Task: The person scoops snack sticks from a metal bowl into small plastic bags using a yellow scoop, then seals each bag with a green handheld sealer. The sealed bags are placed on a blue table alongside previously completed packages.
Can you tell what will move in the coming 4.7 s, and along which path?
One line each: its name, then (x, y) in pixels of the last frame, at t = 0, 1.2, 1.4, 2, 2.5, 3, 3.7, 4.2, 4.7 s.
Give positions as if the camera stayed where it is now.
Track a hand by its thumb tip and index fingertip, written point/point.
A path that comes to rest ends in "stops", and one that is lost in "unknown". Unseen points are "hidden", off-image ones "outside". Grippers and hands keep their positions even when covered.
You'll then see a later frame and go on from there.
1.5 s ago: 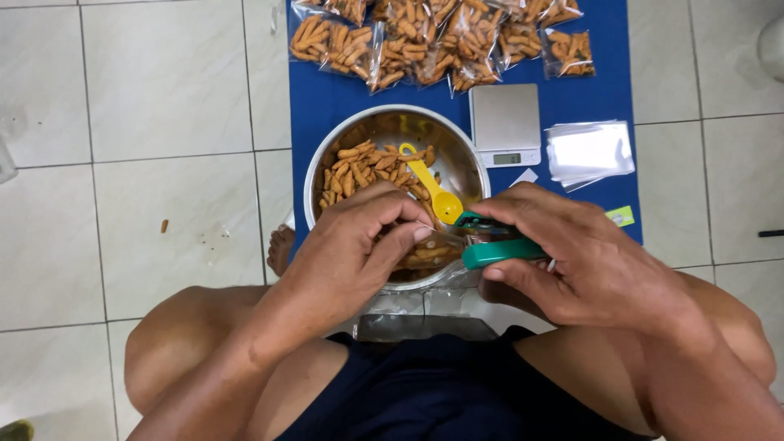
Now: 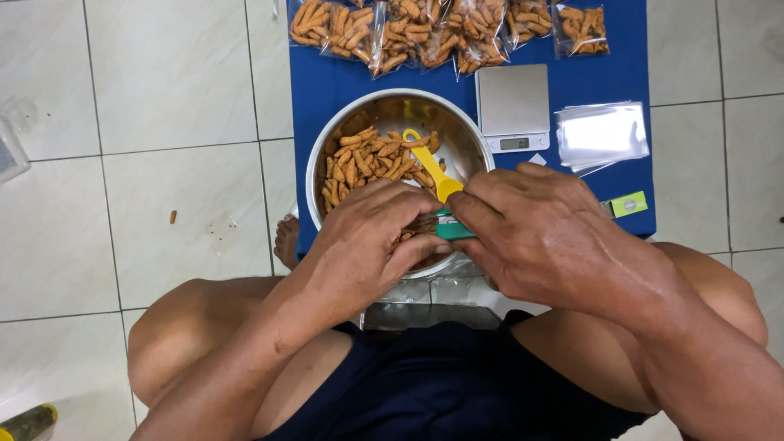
green handheld stapler-style sealer: (458, 227) (531, 175) (517, 183) (532, 189) stops
small clear plastic snack bag: (425, 233) (426, 228) (421, 214) (445, 210) outside outside hidden hidden hidden
left hand: (449, 239)/(438, 220) (425, 208)/(435, 197) (415, 194)/(427, 183) (435, 198)/(443, 190) (401, 188)/(406, 143) (386, 179)/(390, 142) (399, 184)/(393, 158) (414, 177)/(409, 151) (425, 169)/(421, 136)
right hand: (459, 236)/(456, 208) (523, 190)/(532, 158) (513, 195)/(522, 167) (482, 195)/(476, 172) outside outside (584, 147)/(593, 147) (569, 149)/(589, 137) (571, 146)/(582, 145)

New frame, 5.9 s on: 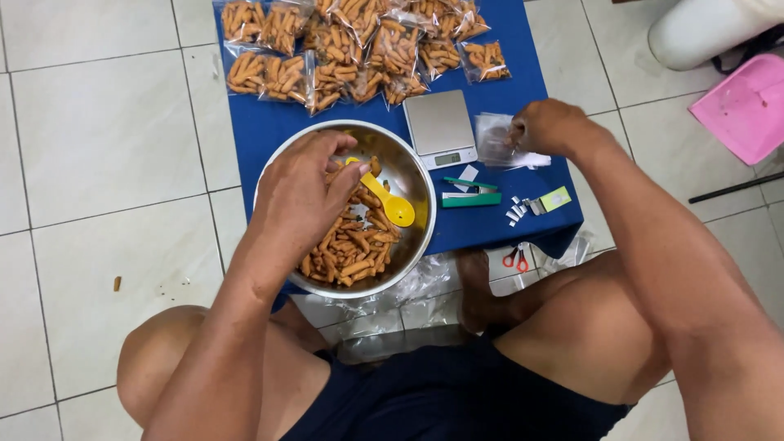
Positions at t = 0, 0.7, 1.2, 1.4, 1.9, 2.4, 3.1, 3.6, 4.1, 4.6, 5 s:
small clear plastic snack bag: (497, 138) (435, 161) (401, 155) (386, 124) (354, 164) (349, 174) (365, 146) (386, 166) (383, 190) (370, 191) (359, 197)
left hand: (359, 167)/(352, 143) (425, 158)/(436, 160) (403, 143)/(402, 159) (399, 129)/(393, 146) (353, 149)/(335, 179) (344, 174)/(358, 181) (380, 171)/(372, 179) (386, 174)/(378, 181) (395, 206)/(366, 135) (369, 207)/(353, 183) (367, 206)/(347, 186)
right hand: (516, 145)/(517, 139) (443, 176)/(467, 179) (438, 166)/(426, 93) (427, 132)/(421, 62) (348, 188)/(364, 167) (368, 184)/(366, 178) (389, 164)/(393, 154) (393, 175)/(380, 165) (383, 202)/(357, 177) (391, 210)/(368, 173) (404, 158)/(390, 149)

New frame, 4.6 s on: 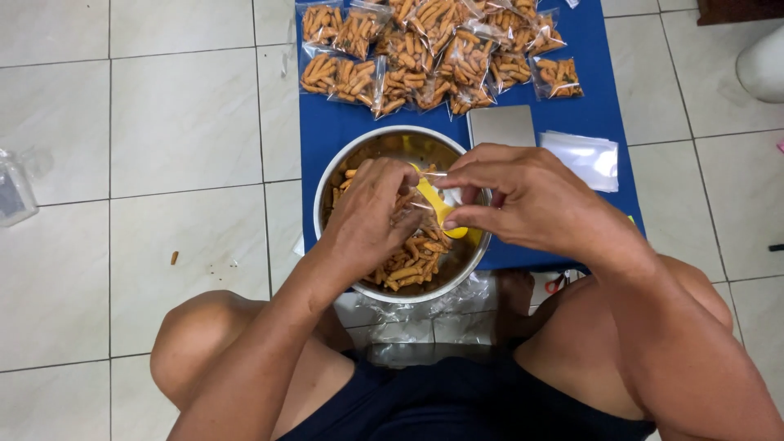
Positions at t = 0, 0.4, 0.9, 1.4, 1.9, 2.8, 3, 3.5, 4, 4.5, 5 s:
small clear plastic snack bag: (429, 200) (416, 204) (392, 177) (373, 166) (371, 152) (374, 147) (376, 146) (361, 153) (386, 183) (413, 191) (423, 193)
yellow plastic scoop: (441, 208) (441, 208) (421, 191) (439, 190) (435, 264) (438, 218) (426, 227) (424, 226) (469, 190) (495, 170) (456, 184)
left hand: (424, 215)/(412, 190) (423, 214)/(406, 192) (404, 199)/(382, 167) (391, 177)/(365, 156) (386, 167)/(358, 146) (386, 162)/(357, 143) (386, 162)/(357, 144) (379, 170)/(349, 152) (397, 203)/(377, 179) (425, 209)/(405, 186) (442, 223)/(416, 194)
right hand: (450, 222)/(432, 181) (474, 170)/(458, 160) (426, 205)/(425, 211) (445, 205)/(425, 201) (486, 252)/(456, 250) (451, 214)/(450, 216) (435, 231)/(434, 228) (430, 228)/(424, 214) (480, 192)/(471, 174) (507, 174)/(497, 153) (487, 169)/(488, 183)

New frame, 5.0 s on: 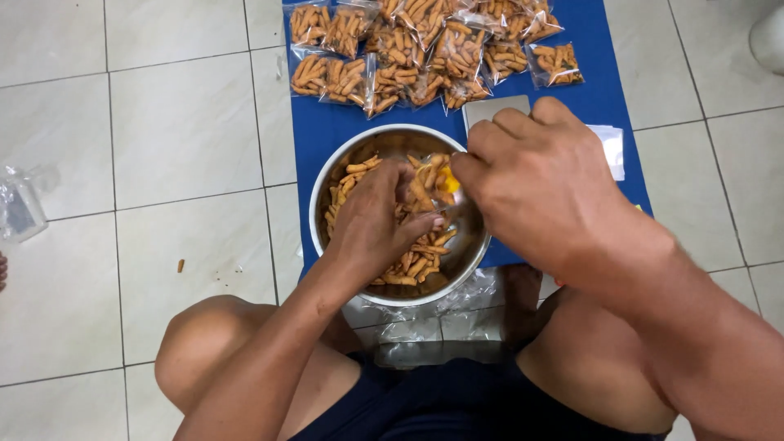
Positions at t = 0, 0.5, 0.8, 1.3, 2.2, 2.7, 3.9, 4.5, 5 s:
small clear plastic snack bag: (419, 192) (396, 186) (362, 168) (349, 169) (345, 172) (373, 188) (403, 200) (392, 185) (366, 168)
yellow plastic scoop: (451, 181) (458, 134) (419, 150) (442, 182) (420, 232) (467, 180) (453, 179) (480, 135) (437, 236)
left hand: (440, 221)/(411, 193) (412, 201)/(390, 180) (386, 185)/(354, 159) (375, 185)/(339, 162) (374, 187)/(339, 163) (396, 212)/(370, 182) (426, 220)/(400, 192) (415, 205)/(388, 177) (394, 186)/(358, 160)
right hand: (482, 165)/(483, 179) (499, 102)/(486, 121) (443, 154)/(445, 153) (468, 169)/(477, 184) (434, 229)/(421, 220) (492, 180)/(470, 164) (476, 174)/(474, 173) (517, 122)/(498, 105) (470, 237)/(453, 233)

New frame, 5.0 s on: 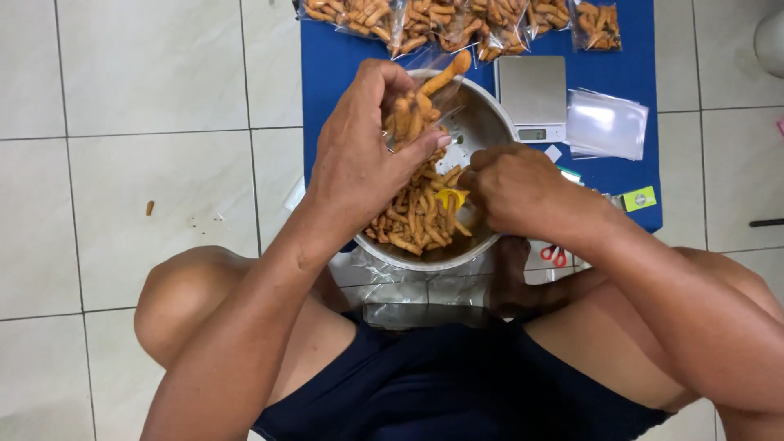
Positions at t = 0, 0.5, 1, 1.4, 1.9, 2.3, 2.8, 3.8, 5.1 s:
small clear plastic snack bag: (416, 110) (402, 101) (404, 100) (393, 99) (383, 98) (386, 108) (426, 135) (424, 126) (498, 128)
yellow plastic scoop: (454, 198) (445, 200) (443, 195) (454, 139) (443, 174) (451, 163) (553, 95) (544, 70) (518, 192)
left hand: (444, 135)/(411, 99) (433, 128)/(398, 90) (435, 123)/(398, 88) (426, 123)/(383, 86) (418, 123)/(372, 87) (421, 135)/(382, 99) (451, 161)/(419, 117) (445, 158)/(411, 115) (506, 174)/(494, 133)
right hand: (491, 202)/(471, 196) (462, 200)/(446, 185) (460, 195)/(443, 182) (484, 140)/(484, 138) (458, 178)/(446, 161) (475, 163)/(461, 150) (577, 103)/(569, 69) (568, 77)/(583, 51) (538, 117)/(535, 119)

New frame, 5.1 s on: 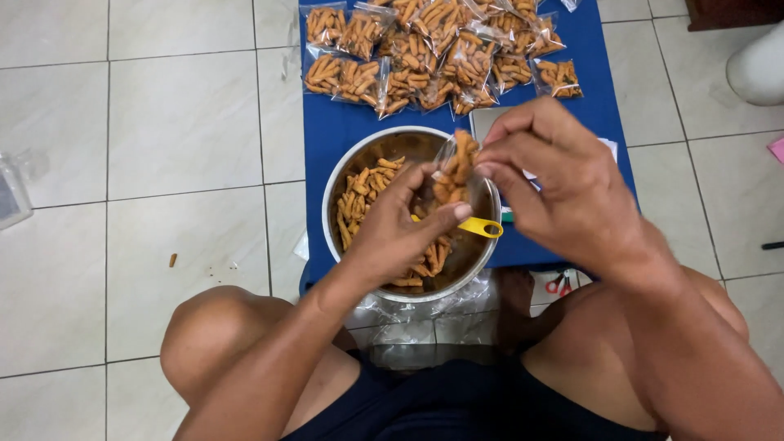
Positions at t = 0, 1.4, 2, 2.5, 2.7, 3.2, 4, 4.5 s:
small clear plastic snack bag: (454, 172) (438, 185) (472, 159) (472, 155) (479, 160) (489, 170) (475, 167) (478, 148)
left hand: (464, 209)/(459, 176) (464, 214)/(454, 188) (461, 204)/(444, 147) (454, 190)/(454, 185) (464, 197)/(457, 197) (443, 180)/(441, 183) (438, 170)/(438, 164) (456, 182)/(457, 164)
right hand: (483, 161)/(481, 163) (481, 181)/(471, 185) (515, 151)/(525, 146) (520, 153)/(526, 149) (529, 150)/(533, 149) (530, 149)/(532, 147) (519, 141)/(522, 144) (525, 144)/(527, 146)

